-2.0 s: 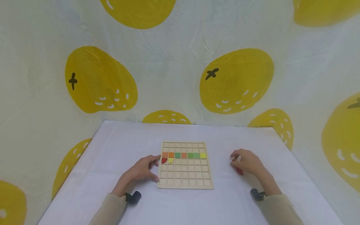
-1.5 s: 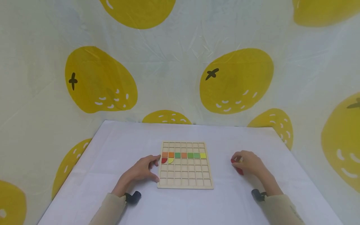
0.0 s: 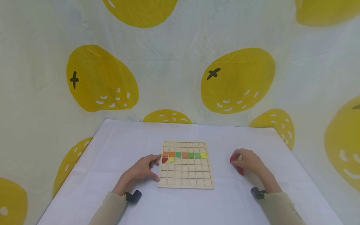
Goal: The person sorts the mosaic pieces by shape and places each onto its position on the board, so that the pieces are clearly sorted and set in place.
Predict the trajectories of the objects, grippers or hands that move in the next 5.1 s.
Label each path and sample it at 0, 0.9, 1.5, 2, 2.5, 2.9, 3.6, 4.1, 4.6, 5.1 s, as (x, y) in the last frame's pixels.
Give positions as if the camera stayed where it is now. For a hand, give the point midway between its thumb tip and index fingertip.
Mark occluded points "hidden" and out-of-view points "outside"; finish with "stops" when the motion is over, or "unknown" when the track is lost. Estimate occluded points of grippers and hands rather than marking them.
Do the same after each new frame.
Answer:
red quarter-circle mosaic piece: (232, 159) (226, 156) (220, 153) (213, 153) (207, 153) (201, 154) (192, 156) (186, 156) (184, 158) (182, 159)
right hand: (236, 162) (229, 160) (223, 157) (216, 156) (209, 157) (203, 157) (194, 159) (188, 160) (186, 161) (185, 163)

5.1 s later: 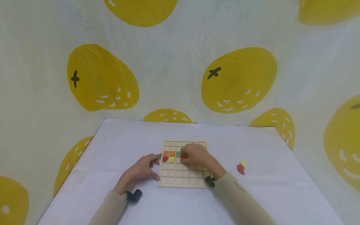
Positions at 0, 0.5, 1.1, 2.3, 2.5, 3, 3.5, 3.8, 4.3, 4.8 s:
right hand: (185, 162) (184, 163) (181, 162) (181, 161) (180, 161) (181, 160) (181, 160) (181, 160) (190, 158) (208, 157)

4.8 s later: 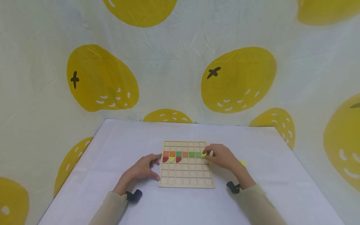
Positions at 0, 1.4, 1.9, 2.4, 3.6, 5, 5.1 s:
yellow quarter-circle mosaic piece: (244, 162) (242, 162) (242, 160) (243, 160) (241, 159) (226, 155) (224, 155)
right hand: (208, 157) (247, 164) (247, 163) (248, 163) (245, 162) (229, 158) (228, 158)

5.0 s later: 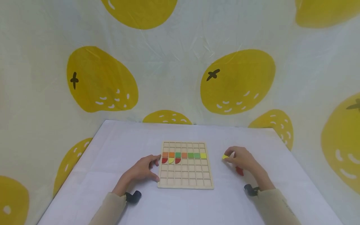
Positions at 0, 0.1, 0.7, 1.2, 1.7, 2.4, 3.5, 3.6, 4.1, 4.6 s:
yellow quarter-circle mosaic piece: (225, 157) (223, 156) (215, 155) (206, 155) (197, 157) (191, 159) (188, 160) (187, 161) stops
right hand: (228, 159) (227, 159) (218, 157) (210, 157) (200, 159) (194, 161) (190, 163) (190, 163) (189, 163) (187, 162)

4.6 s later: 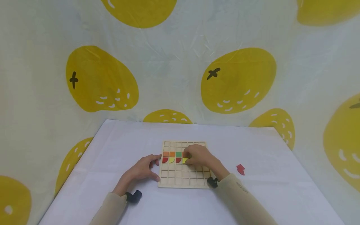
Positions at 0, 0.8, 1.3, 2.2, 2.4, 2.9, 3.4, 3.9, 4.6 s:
right hand: (188, 162) (188, 161) (188, 161) (188, 161) (188, 161) (189, 161) (202, 158) (227, 159) (245, 168)

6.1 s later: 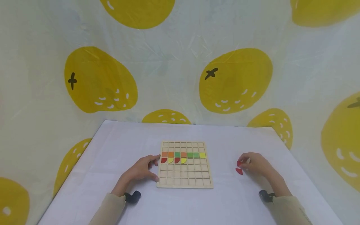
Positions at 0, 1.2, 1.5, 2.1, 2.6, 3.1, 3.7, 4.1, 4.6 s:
red quarter-circle mosaic piece: (239, 164) (234, 160) (232, 160) (225, 158) (217, 157) (209, 157) (201, 158) (197, 159) (194, 160)
right hand: (243, 166) (238, 164) (235, 163) (228, 161) (220, 159) (212, 159) (204, 160) (199, 161) (197, 162)

